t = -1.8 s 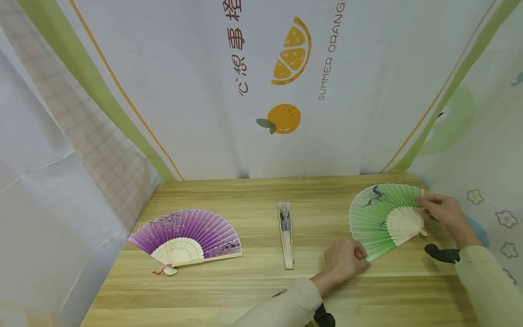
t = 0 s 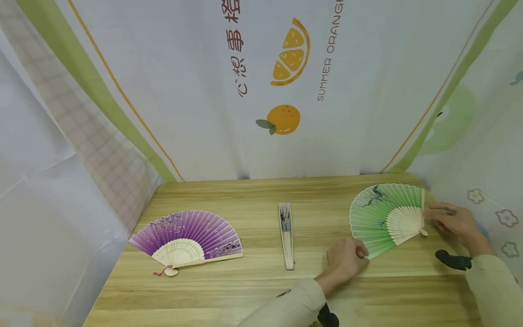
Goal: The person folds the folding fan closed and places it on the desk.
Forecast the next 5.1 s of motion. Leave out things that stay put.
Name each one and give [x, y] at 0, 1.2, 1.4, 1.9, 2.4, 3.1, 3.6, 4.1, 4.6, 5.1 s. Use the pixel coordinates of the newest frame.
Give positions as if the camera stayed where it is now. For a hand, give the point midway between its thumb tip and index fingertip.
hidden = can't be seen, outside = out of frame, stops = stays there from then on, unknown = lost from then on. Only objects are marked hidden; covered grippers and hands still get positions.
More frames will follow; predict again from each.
left hand: [363, 258] [361, 258] [361, 258] [357, 257] [355, 255] [355, 254] [357, 252] [356, 251] [356, 248] [355, 247]

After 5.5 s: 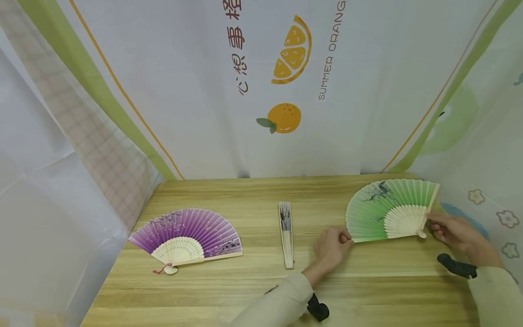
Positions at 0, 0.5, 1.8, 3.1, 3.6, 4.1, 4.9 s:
green folding fan: [390, 210] [384, 203] [367, 195] [339, 190] [328, 188] [313, 183] [295, 185]
left hand: [349, 242] [335, 230] [313, 217] [288, 208] [276, 205] [259, 197] [240, 186]
right hand: [424, 218] [417, 216] [397, 211] [366, 205] [354, 205] [336, 203] [311, 210]

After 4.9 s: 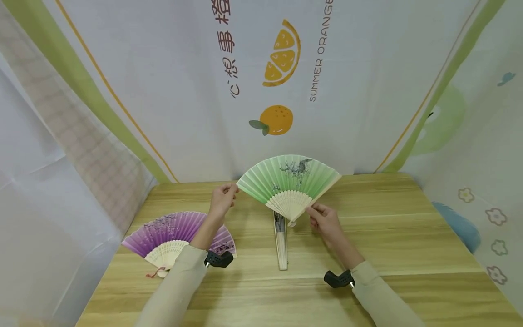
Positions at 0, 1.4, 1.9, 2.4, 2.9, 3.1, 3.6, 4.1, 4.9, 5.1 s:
green folding fan: [288, 186] [285, 191] [284, 192] [280, 195] [281, 197] [283, 198] [284, 200] [283, 202] [284, 199] [285, 199]
left hand: [233, 188] [245, 180] [251, 179] [254, 179] [260, 180] [265, 183] [273, 195] stops
right hand: [305, 211] [296, 213] [293, 213] [289, 216] [287, 217] [287, 218] [287, 219] [284, 221] [287, 215] [287, 215]

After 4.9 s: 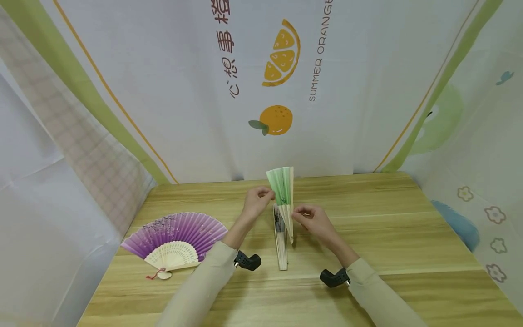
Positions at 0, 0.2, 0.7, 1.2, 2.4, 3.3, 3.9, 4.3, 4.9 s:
left hand: [270, 196] [272, 195] [276, 199] [279, 211] [282, 212] stops

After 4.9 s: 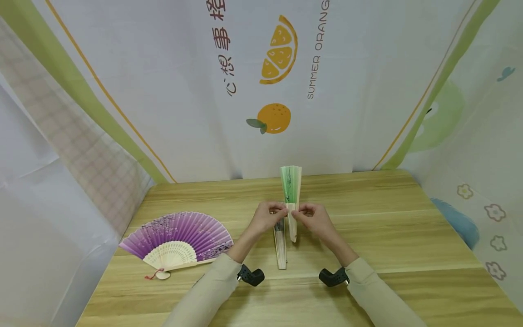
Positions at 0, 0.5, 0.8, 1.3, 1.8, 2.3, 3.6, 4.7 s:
green folding fan: [292, 200] [292, 200] [292, 200] [291, 201] [290, 201] [289, 202] [291, 207] [300, 230]
left hand: [284, 211] [285, 211] [286, 211] [286, 211] [285, 211] [285, 212] [284, 215] [293, 238]
right hand: [289, 214] [289, 214] [288, 213] [287, 213] [288, 212] [289, 210] [291, 214] [301, 235]

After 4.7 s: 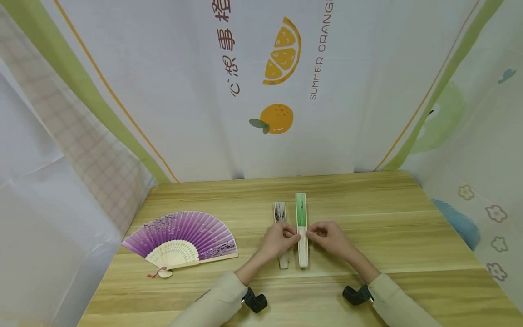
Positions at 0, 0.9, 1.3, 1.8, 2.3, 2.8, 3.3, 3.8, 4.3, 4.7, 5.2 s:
left hand: [295, 238] [296, 241] [290, 235] [266, 225] [244, 225] [221, 222] [191, 224] [169, 229] [150, 232] [141, 236] [132, 241]
right hand: [302, 235] [305, 239] [304, 236] [289, 230] [271, 232] [255, 235] [240, 243] [226, 253] [217, 261] [212, 266] [206, 272]

